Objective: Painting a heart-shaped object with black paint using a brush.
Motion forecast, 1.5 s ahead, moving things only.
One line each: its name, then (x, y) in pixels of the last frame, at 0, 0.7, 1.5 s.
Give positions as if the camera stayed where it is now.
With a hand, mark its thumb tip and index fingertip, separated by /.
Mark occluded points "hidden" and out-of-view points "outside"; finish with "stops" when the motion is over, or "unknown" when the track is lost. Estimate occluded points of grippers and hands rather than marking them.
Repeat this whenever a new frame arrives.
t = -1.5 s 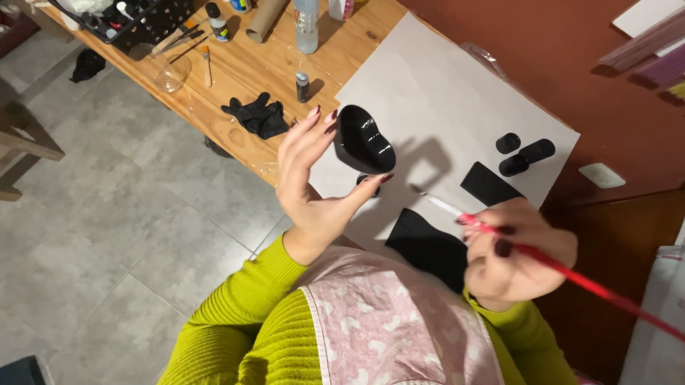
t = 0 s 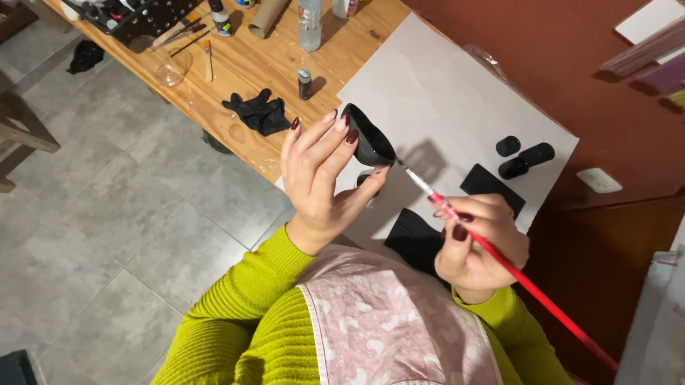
red-handled paintbrush: (506, 264) (492, 273) (528, 274)
left hand: (382, 162)/(351, 138) (382, 164)/(357, 145) (378, 170)/(369, 152)
right hand: (453, 214)/(453, 211) (436, 230)/(447, 222) (473, 230)/(470, 218)

